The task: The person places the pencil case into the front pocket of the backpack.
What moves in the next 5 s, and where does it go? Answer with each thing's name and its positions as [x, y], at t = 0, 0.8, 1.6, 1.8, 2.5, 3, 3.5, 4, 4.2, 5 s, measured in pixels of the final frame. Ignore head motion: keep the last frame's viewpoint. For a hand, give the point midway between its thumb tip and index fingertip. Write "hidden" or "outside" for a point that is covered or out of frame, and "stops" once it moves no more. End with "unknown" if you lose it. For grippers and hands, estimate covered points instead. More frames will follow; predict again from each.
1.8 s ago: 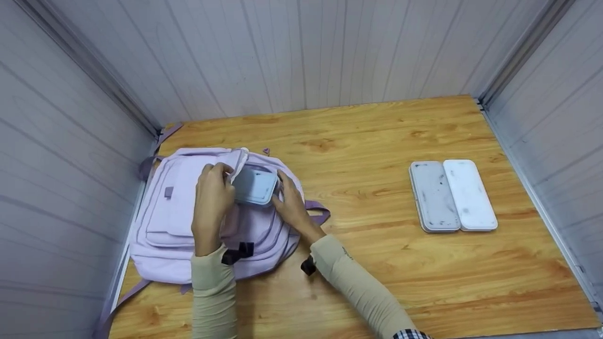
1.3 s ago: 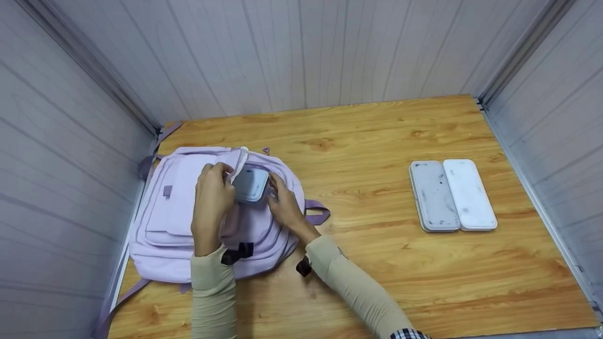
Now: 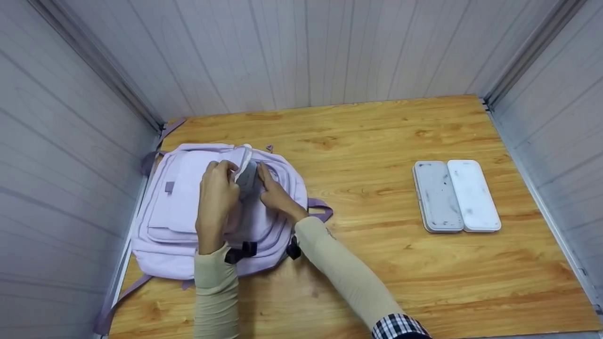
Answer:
right hand: [260, 176] [257, 177] [273, 176] [287, 176] [343, 181] [395, 189] [438, 208] [440, 217] [440, 215] [445, 211]

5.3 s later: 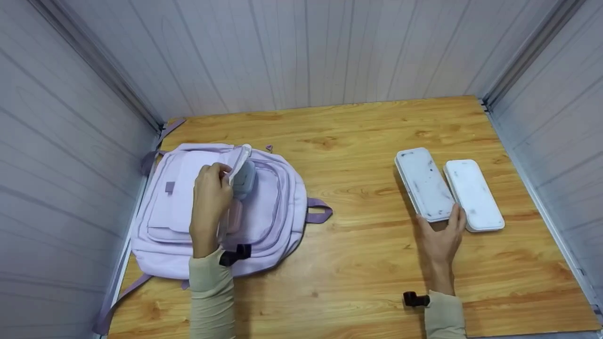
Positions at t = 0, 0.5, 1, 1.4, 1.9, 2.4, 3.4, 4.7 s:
scuffed gray pencil case: [425, 184] [399, 179] [348, 191] [314, 204] [282, 218] [264, 220] [256, 215] [247, 211]
right hand: [436, 208] [413, 202] [370, 209] [338, 218] [306, 227] [284, 225] [284, 219] [269, 220]

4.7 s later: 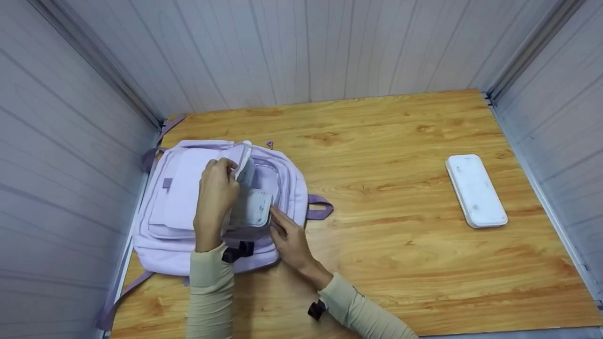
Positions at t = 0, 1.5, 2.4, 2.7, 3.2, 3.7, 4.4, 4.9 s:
right hand: [269, 217] [247, 214] [326, 187] [360, 186] [427, 188] [479, 203] [485, 209] [484, 208]

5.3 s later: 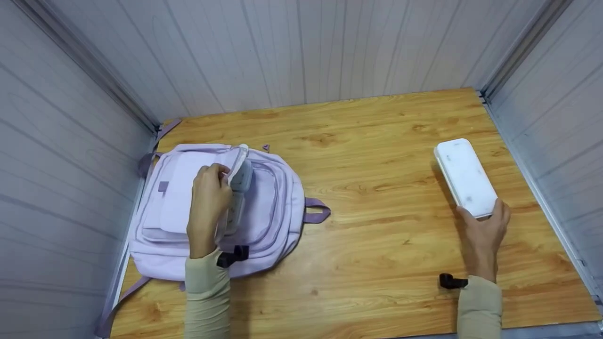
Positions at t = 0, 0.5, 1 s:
white pencil case: [465, 178] [437, 166] [399, 164]
right hand: [477, 199] [451, 187] [417, 184]

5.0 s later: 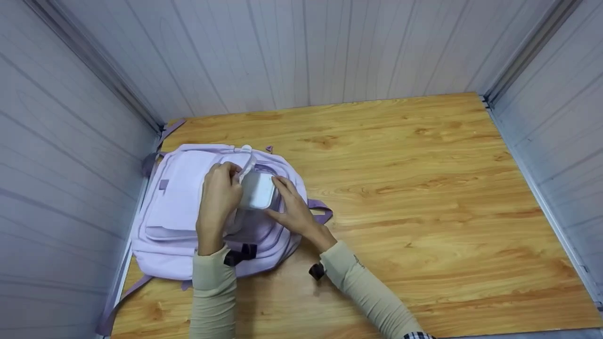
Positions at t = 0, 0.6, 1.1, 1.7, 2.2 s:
left hand: [235, 172] [237, 173] [240, 173] [247, 175] [261, 190]
right hand: [265, 191] [254, 190] [244, 189] [268, 183] [303, 171]

